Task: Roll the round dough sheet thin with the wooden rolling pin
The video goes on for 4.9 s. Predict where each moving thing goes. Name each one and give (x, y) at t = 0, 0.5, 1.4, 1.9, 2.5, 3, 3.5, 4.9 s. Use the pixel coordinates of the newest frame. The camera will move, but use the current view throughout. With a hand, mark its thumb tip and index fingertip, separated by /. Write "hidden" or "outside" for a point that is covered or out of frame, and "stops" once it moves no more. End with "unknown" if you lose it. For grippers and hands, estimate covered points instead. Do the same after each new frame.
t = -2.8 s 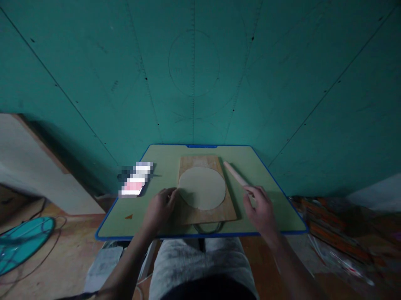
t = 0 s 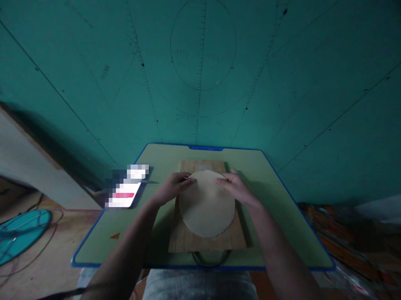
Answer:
left hand: (196, 181)/(192, 187) (191, 179)/(189, 185) (114, 177)/(112, 187) (114, 169)/(116, 178) (114, 172)/(115, 179) (181, 187)/(182, 186) (187, 182)/(187, 179) (188, 179)/(187, 180)

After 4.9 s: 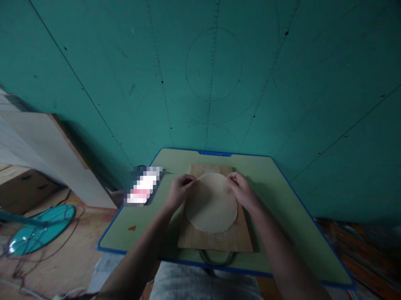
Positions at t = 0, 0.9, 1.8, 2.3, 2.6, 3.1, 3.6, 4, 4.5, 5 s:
left hand: (197, 181)/(196, 182) (187, 173)/(188, 178) (199, 187)/(200, 181) (198, 185)/(201, 185) (199, 186)/(199, 186) (186, 173)/(187, 181) (199, 186)/(201, 186) (198, 186)/(201, 185) (189, 183)/(193, 185) (191, 193)/(195, 191)
right hand: (227, 179)/(226, 180) (226, 180)/(226, 181) (220, 183)/(219, 183) (222, 182)/(222, 188) (223, 181)/(223, 187) (224, 180)/(224, 187) (226, 182)/(226, 187) (227, 181)/(227, 184) (230, 182)/(229, 187) unknown

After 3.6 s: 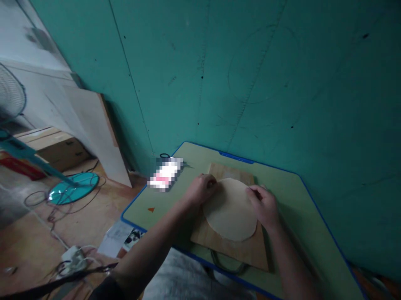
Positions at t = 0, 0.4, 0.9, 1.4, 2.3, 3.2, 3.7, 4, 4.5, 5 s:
left hand: (216, 186)/(218, 186) (215, 185)/(219, 186) (207, 180)/(210, 183) (207, 190)/(211, 190) (237, 229)/(234, 205) (199, 197)/(202, 186) (204, 197)/(201, 185) (178, 202)/(176, 186) unknown

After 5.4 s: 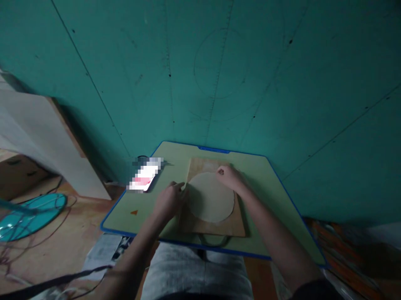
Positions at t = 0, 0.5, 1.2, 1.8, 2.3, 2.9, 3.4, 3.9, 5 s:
round pale dough sheet: (210, 197) (210, 197) (214, 192) (214, 171) (210, 192) (212, 196) stops
left hand: (186, 188)/(186, 186) (188, 190)/(190, 184) (201, 181)/(196, 186) (203, 155)/(195, 159) (204, 165)/(201, 166) (184, 183)/(176, 192) (188, 186)/(184, 193) (185, 187)/(186, 188) (176, 203)/(179, 201)
right hand: (218, 173)/(216, 175) (213, 174)/(213, 175) (223, 167)/(222, 171) (236, 155)/(233, 158) (232, 171)/(230, 173) (228, 177)/(225, 178) (234, 184)/(229, 182) (235, 186)/(225, 180) (342, 201)/(339, 212)

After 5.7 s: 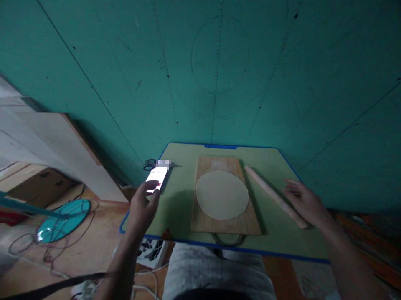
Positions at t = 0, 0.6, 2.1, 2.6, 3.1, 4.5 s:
left hand: (158, 188)/(158, 183) (173, 167)/(159, 155) (151, 174)/(146, 164) (150, 176)/(141, 166) (143, 175)/(146, 176) (171, 167)/(160, 160)

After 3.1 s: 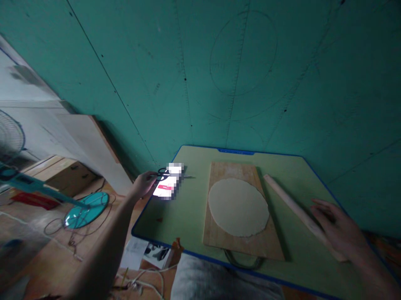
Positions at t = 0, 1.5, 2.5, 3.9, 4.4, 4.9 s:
left hand: (156, 177)/(159, 177) (183, 170)/(172, 162) unknown

